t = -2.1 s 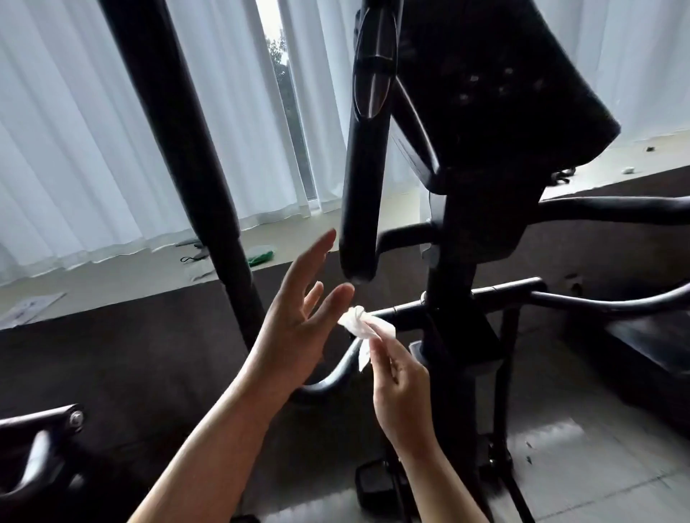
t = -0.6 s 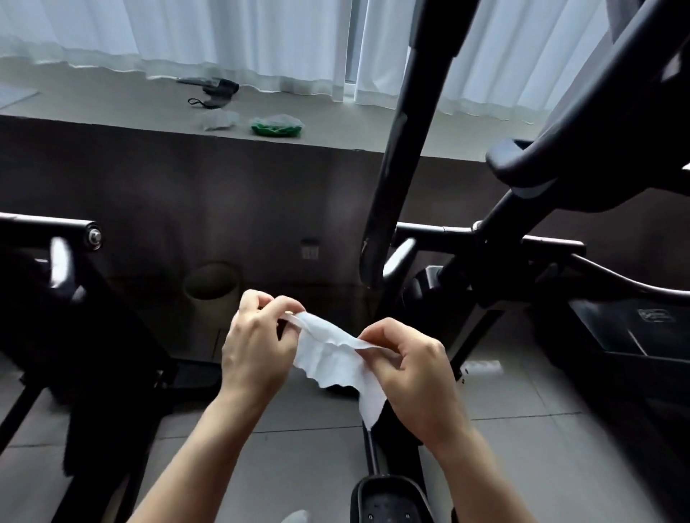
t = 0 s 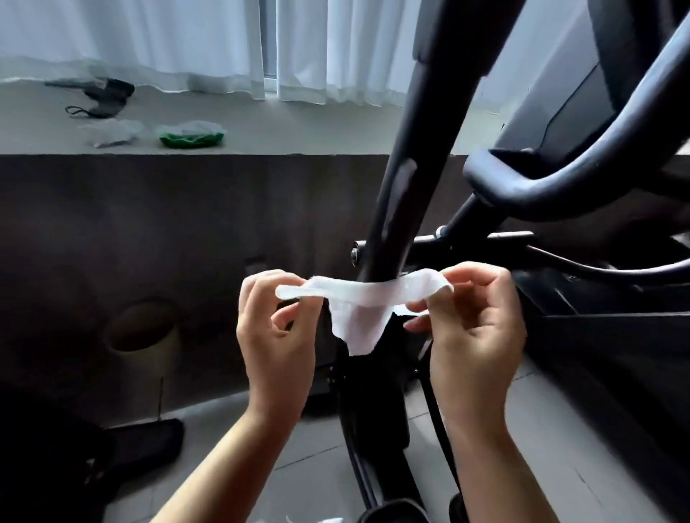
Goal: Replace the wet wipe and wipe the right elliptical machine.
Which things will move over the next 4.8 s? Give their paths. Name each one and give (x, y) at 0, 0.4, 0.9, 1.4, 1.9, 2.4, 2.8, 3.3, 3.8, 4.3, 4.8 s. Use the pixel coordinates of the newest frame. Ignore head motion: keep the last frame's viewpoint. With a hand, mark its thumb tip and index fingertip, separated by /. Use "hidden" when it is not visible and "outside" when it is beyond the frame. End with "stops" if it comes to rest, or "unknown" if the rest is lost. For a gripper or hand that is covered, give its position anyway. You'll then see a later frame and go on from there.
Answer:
white wet wipe: (361, 303) (366, 211) (374, 252) (383, 250) (388, 215) (357, 314) (360, 243) (346, 339) (343, 334) (364, 228) (345, 327)
left hand: (314, 289)/(312, 287) (295, 239)/(290, 256) (286, 302)/(277, 252) (393, 298)/(367, 238) (325, 295)/(310, 235) (298, 312)/(280, 260) (304, 308)/(294, 258) (277, 337)/(276, 294) (253, 331)/(255, 288) (285, 354)/(297, 323) (278, 358)/(293, 333)
right hand: (432, 281)/(445, 280) (361, 234)/(373, 174) (370, 268)/(344, 223) (402, 195)/(368, 137) (419, 129)/(399, 30) (366, 282)/(339, 260) (359, 249)/(363, 188) (372, 329)/(340, 306) (367, 336)/(353, 315) (347, 254)/(366, 213) (356, 352)/(345, 307)

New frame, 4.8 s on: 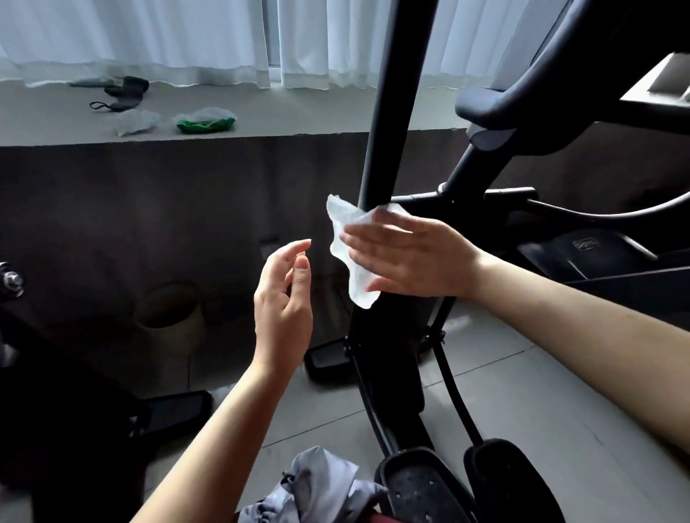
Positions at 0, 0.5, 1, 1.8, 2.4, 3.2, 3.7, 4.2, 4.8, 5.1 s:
white wet wipe: (356, 243) (358, 232) (368, 243) (370, 121) (376, 52) (356, 161) (401, 133) outside outside outside
left hand: (301, 259)/(313, 243) (315, 228)/(310, 192) (393, 243)/(357, 207) (342, 133)/(336, 93) (349, 70)/(354, 35) (339, 119)/(324, 79) (402, 115)/(403, 47) outside outside outside
right hand: (366, 263)/(355, 227) (371, 247)/(341, 224) (386, 265)/(355, 254) (366, 164)/(365, 131) (367, 107)/(365, 43) (377, 182)/(361, 180) (448, 69)/(404, 87) outside outside outside

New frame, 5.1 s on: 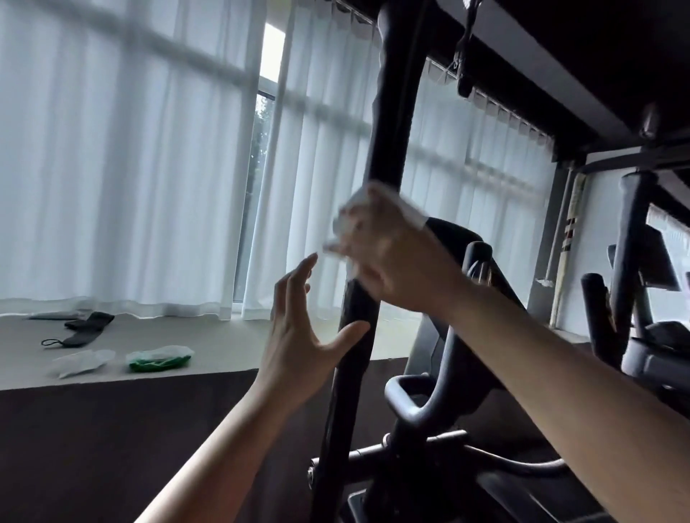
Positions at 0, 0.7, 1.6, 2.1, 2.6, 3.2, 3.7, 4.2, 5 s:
white wet wipe: (369, 216) (382, 146) (385, 8) outside (403, 20) (389, 79) (397, 107) (388, 111) (403, 165)
left hand: (370, 327)/(320, 254) (394, 214)/(352, 167) (405, 205)/(372, 150) (405, 204)/(379, 146) (384, 192)/(373, 147) (365, 187)/(363, 152) (362, 190)/(357, 154) (355, 190)/(345, 154) (355, 194)/(355, 159)
right hand: (353, 252)/(338, 249) (362, 189)/(360, 193) outside outside (402, 55)/(406, 25) (392, 108)/(395, 78) (402, 136)/(400, 110) (403, 145)/(398, 115) (375, 194)/(376, 157)

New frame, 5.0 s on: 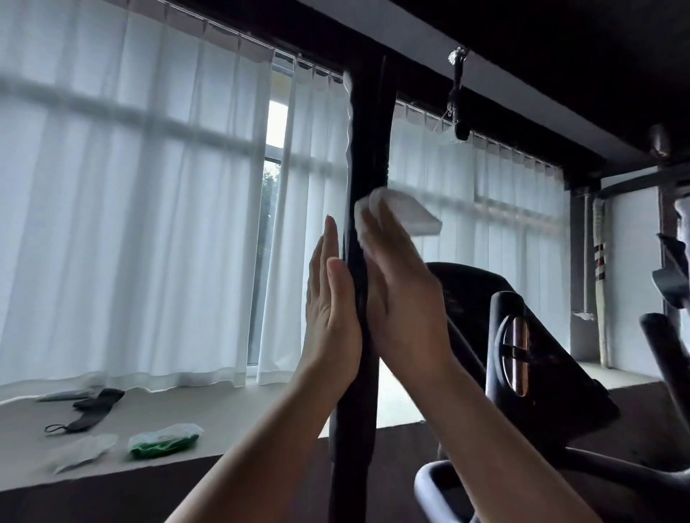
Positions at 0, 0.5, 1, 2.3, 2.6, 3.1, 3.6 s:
white wet wipe: (396, 215) (362, 210) (379, 256) (340, 495) outside outside outside
left hand: (336, 256)/(336, 213) (338, 268)/(340, 224) (333, 299)/(332, 248) outside outside outside outside
right hand: (365, 251)/(363, 208) (355, 212)/(353, 182) (376, 264)/(398, 217) outside outside outside outside

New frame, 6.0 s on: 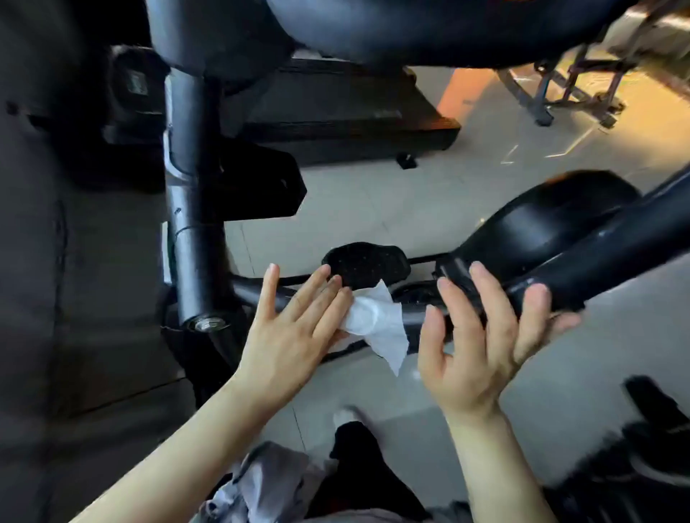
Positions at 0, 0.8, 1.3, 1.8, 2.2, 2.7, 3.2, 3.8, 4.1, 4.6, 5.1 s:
white wet wipe: (373, 321) (282, 305) (264, 304) (261, 296) (316, 307) (421, 312) (462, 310) (618, 260) (542, 296) outside outside
left hand: (323, 315)/(329, 282) (250, 273)/(245, 233) (231, 232)/(255, 210) (226, 229)/(253, 216) (227, 229)/(254, 217) (228, 231)/(252, 224) (268, 297)/(295, 261) (275, 293)/(293, 260) (270, 287)/(289, 248) (393, 136)/(441, 8) (385, 174)/(437, 51)
right hand: (447, 295)/(447, 270) (311, 319)/(301, 283) (282, 293)/(294, 285) (256, 296)/(269, 277) (295, 302)/(315, 289) (383, 316)/(399, 314) (444, 311)/(456, 302) (605, 282)/(636, 266) (539, 346)/(544, 294) (683, 283)/outside outside

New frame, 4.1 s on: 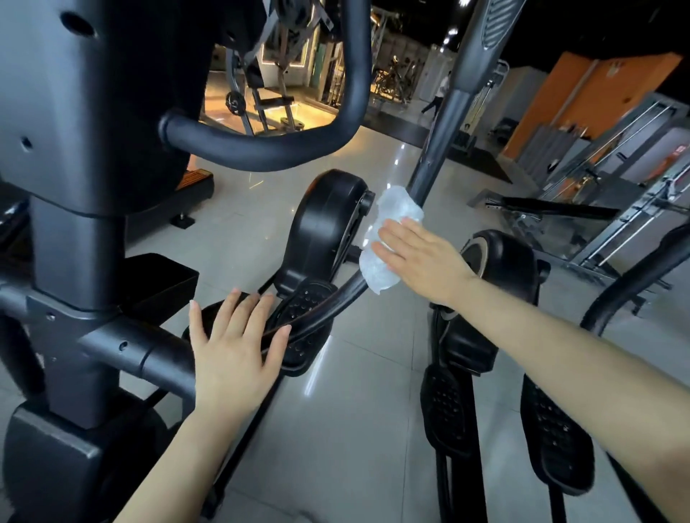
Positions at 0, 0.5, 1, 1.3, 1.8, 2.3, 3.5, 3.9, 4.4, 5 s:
white wet wipe: (390, 237) (410, 168) (412, 171) (416, 156) (351, 261) (266, 346) (389, 235) (416, 163) (387, 227) (428, 97)
left hand: (279, 323)/(262, 298) (322, 197)/(319, 142) (306, 218)/(309, 154) (297, 217)/(307, 151) (320, 221)/(315, 191) (251, 302)/(260, 289) (258, 308)/(253, 283) (337, 191)/(340, 156) (309, 213)/(317, 148) (360, 168)/(358, 124)
right hand: (403, 257)/(390, 236) (427, 204)/(414, 177) (429, 185)/(419, 183) (433, 167)/(422, 169) (362, 267)/(360, 274) (268, 321)/(280, 318) (376, 269)/(382, 236) (410, 180)/(415, 170) (410, 241)/(392, 232) (456, 85)/(452, 102)

